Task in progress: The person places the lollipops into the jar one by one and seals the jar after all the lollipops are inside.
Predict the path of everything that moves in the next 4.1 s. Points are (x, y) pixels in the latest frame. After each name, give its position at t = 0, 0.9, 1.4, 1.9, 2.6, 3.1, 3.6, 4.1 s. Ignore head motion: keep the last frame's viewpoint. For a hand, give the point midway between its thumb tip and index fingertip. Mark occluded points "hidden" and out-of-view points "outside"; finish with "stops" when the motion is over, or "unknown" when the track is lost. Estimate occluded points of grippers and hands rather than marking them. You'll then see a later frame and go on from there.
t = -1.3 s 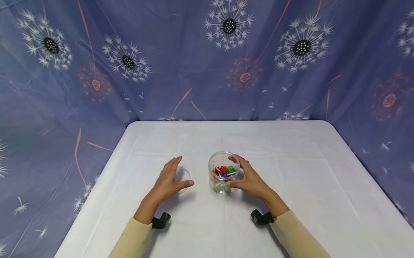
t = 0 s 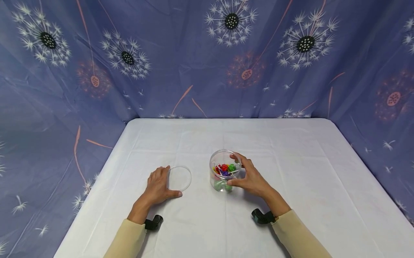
clear round plastic lid: (179, 179) (185, 172) (194, 167) (195, 166) (198, 158) (213, 155) (228, 162) (228, 164)
left hand: (178, 180) (184, 173) (193, 169) (194, 168) (202, 158) (217, 154) (231, 161) (230, 162)

